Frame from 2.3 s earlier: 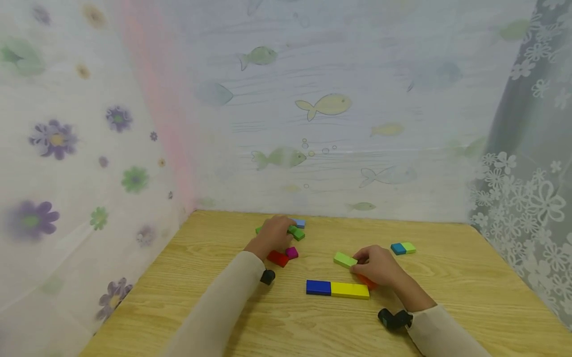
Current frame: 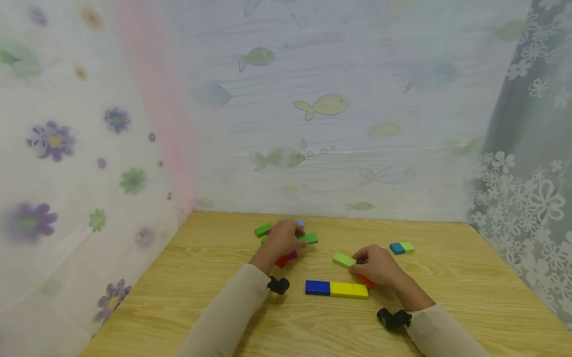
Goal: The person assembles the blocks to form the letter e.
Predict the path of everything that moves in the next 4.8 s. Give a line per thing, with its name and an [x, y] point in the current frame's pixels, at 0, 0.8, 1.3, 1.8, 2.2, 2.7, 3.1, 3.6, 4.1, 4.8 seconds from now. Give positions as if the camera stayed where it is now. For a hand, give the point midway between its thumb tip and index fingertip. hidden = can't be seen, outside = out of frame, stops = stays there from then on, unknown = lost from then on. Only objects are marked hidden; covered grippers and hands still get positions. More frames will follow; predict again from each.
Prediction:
green rectangular block: [308, 239] [313, 248] [318, 254] stops
left hand: [303, 240] [307, 251] [312, 256] [315, 257] [316, 257] [316, 257] [317, 257] [316, 255] [310, 246] [280, 231]

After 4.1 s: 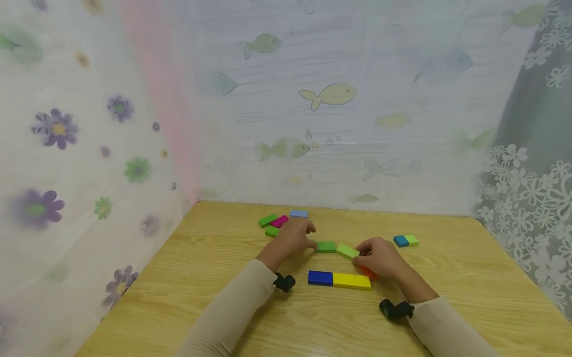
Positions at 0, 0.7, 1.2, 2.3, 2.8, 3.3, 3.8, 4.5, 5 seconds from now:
green rectangular block: [272, 232] [272, 232] [272, 232] [278, 233] [283, 228] [295, 233] [302, 240] [305, 248] [308, 250]
left hand: [313, 239] [284, 223] [276, 224] [275, 234] [281, 230] [293, 234] [299, 242] [302, 249] [306, 252]

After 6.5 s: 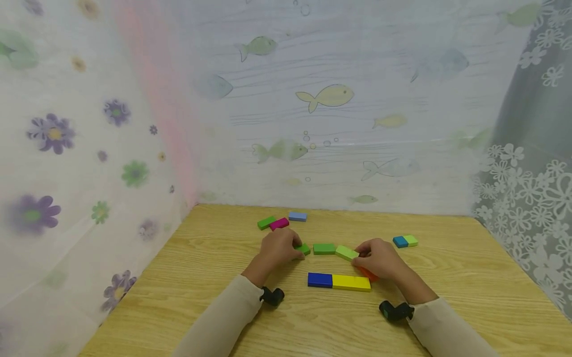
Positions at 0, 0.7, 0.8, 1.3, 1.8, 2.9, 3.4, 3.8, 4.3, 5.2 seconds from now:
left hand: [300, 251] [303, 253] [303, 253] [303, 254] [304, 254] [304, 254] [304, 253] [296, 241] [280, 223] [264, 221]

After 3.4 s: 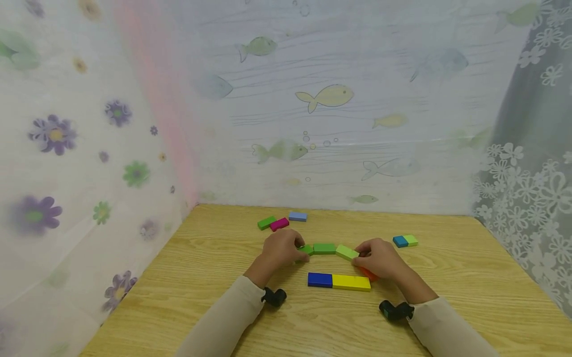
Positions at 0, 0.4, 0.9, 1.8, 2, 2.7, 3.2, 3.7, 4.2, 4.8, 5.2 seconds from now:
green rectangular block: [267, 222] [267, 222] [267, 222] [267, 222] [267, 221] [267, 221] [265, 220] [270, 219] [278, 224] [283, 231] [283, 240]
left hand: [304, 252] [296, 240] [280, 222] [264, 220] [264, 221] [265, 222] [263, 220] [268, 220] [276, 225] [281, 235] [281, 244]

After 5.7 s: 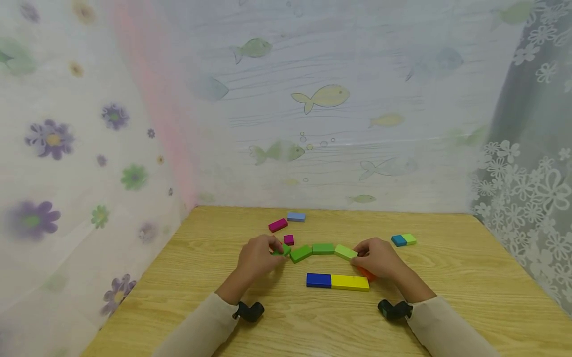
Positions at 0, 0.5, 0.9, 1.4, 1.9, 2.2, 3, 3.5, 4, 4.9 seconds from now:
green rectangular block: [283, 251] [286, 259] [286, 263] [287, 265] [285, 268] [286, 268] [288, 271] stops
left hand: [281, 256] [282, 265] [282, 269] [283, 272] [282, 265] [282, 265] [287, 262] [288, 264] [288, 264] [287, 257]

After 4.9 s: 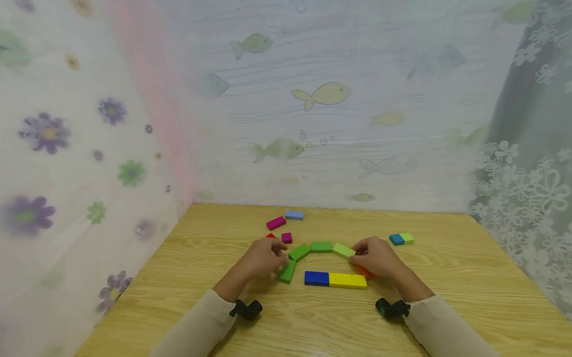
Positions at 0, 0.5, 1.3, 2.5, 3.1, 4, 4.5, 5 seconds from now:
small magenta cube: [287, 238] [287, 238] [288, 237] [291, 234] [293, 239] [296, 255] [300, 266] [302, 273]
left hand: [285, 256] [281, 237] [285, 233] [288, 234] [289, 240] [293, 255] [296, 269] [297, 275]

